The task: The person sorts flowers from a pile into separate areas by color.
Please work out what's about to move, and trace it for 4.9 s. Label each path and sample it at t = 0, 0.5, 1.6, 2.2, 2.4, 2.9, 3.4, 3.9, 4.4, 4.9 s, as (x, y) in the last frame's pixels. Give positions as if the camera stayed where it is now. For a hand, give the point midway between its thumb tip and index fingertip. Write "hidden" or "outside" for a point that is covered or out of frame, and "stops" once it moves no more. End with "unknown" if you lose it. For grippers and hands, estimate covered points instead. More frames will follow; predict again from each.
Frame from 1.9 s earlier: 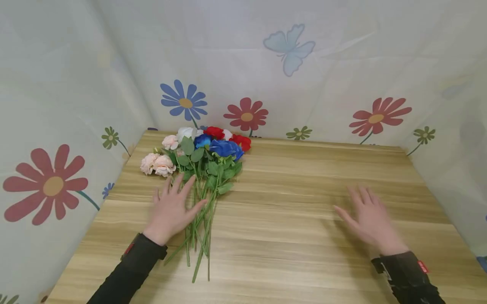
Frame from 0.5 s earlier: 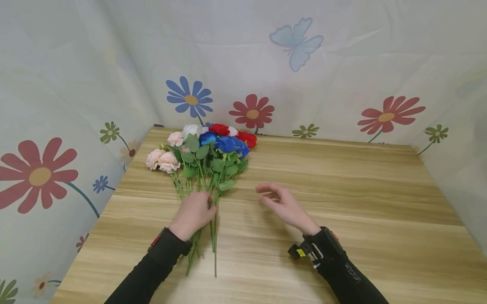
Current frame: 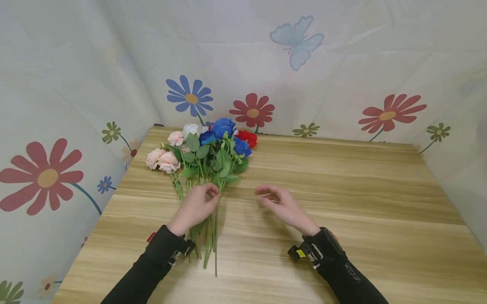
blue rose: (223, 176) (235, 164) (256, 159) (260, 161) (268, 164) (298, 169) (354, 176) (391, 182) (400, 184) (404, 185)
left hand: (225, 194) (242, 178) (263, 171) (262, 170) (261, 168) (273, 177) (290, 186) (295, 189) (293, 188) (288, 186)
right hand: (261, 194) (260, 191) (261, 191) (265, 191) (272, 192) (302, 196) (356, 201) (393, 205) (407, 206) (411, 205)

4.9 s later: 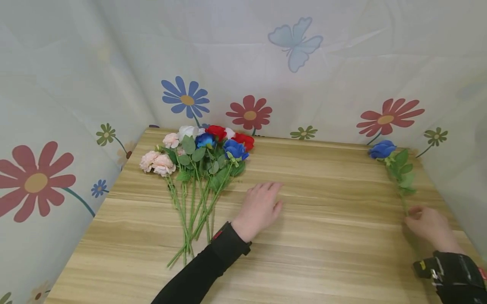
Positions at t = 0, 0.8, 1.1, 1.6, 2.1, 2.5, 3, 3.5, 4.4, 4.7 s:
left hand: (284, 191) (263, 179) (248, 177) (227, 183) (211, 193) (210, 205) (210, 214) (205, 210) (211, 202) (210, 200)
right hand: (408, 211) (361, 180) (330, 173) (293, 176) (267, 182) (257, 189) stops

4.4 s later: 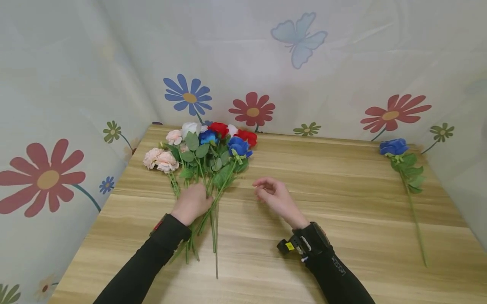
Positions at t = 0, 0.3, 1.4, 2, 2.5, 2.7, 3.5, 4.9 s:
white rose: (200, 166) (200, 164) (200, 142) (227, 141) (247, 152) (250, 155) (254, 158) (263, 164)
left hand: (214, 199) (213, 197) (210, 167) (238, 164) (258, 172) (259, 173) (264, 176) (264, 172)
right hand: (259, 187) (259, 187) (259, 187) (262, 185) (272, 187) (271, 189) (263, 202) (267, 208)

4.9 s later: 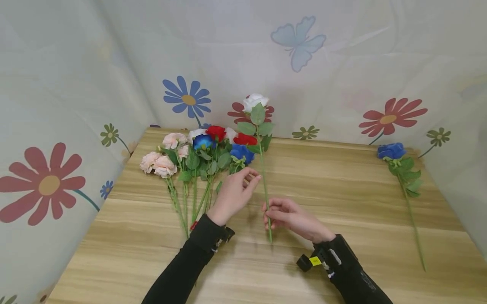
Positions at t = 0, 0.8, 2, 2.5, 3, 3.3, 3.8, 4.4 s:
white rose: (263, 167) (312, 179) (355, 186) (365, 189) stops
left hand: (264, 176) (278, 184) (283, 188) (282, 187) (281, 187) (280, 188) (278, 188) (263, 185)
right hand: (268, 213) (318, 223) (363, 205) (372, 211) (376, 212) (374, 212) (370, 203) (325, 183)

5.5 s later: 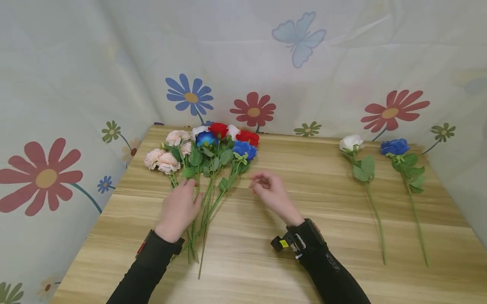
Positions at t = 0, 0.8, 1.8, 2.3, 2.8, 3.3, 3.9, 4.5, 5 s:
pink flower sprig: (175, 184) (179, 190) (176, 184) (176, 177) (203, 164) (238, 157) (248, 157) (251, 158) (255, 162)
left hand: (206, 189) (189, 212) (190, 202) (190, 190) (216, 177) (247, 170) (257, 175) (261, 178) (265, 179)
right hand: (256, 181) (240, 186) (240, 186) (242, 185) (253, 185) (269, 188) (266, 194) (257, 202) (260, 202)

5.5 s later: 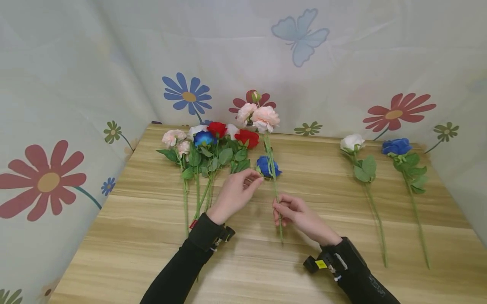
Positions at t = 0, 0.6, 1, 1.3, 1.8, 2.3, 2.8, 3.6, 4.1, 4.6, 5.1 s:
pink flower sprig: (272, 166) (304, 176) (309, 183) (308, 187) (302, 186) (303, 188) (306, 189) (302, 187) stops
left hand: (266, 178) (266, 179) (265, 179) (265, 180) (265, 180) (266, 180) (266, 180) (257, 180) (247, 187) (228, 204) (219, 219)
right hand: (276, 206) (303, 213) (309, 217) (315, 213) (307, 197) (308, 200) (310, 203) (298, 189) (280, 185) (263, 193) (251, 202)

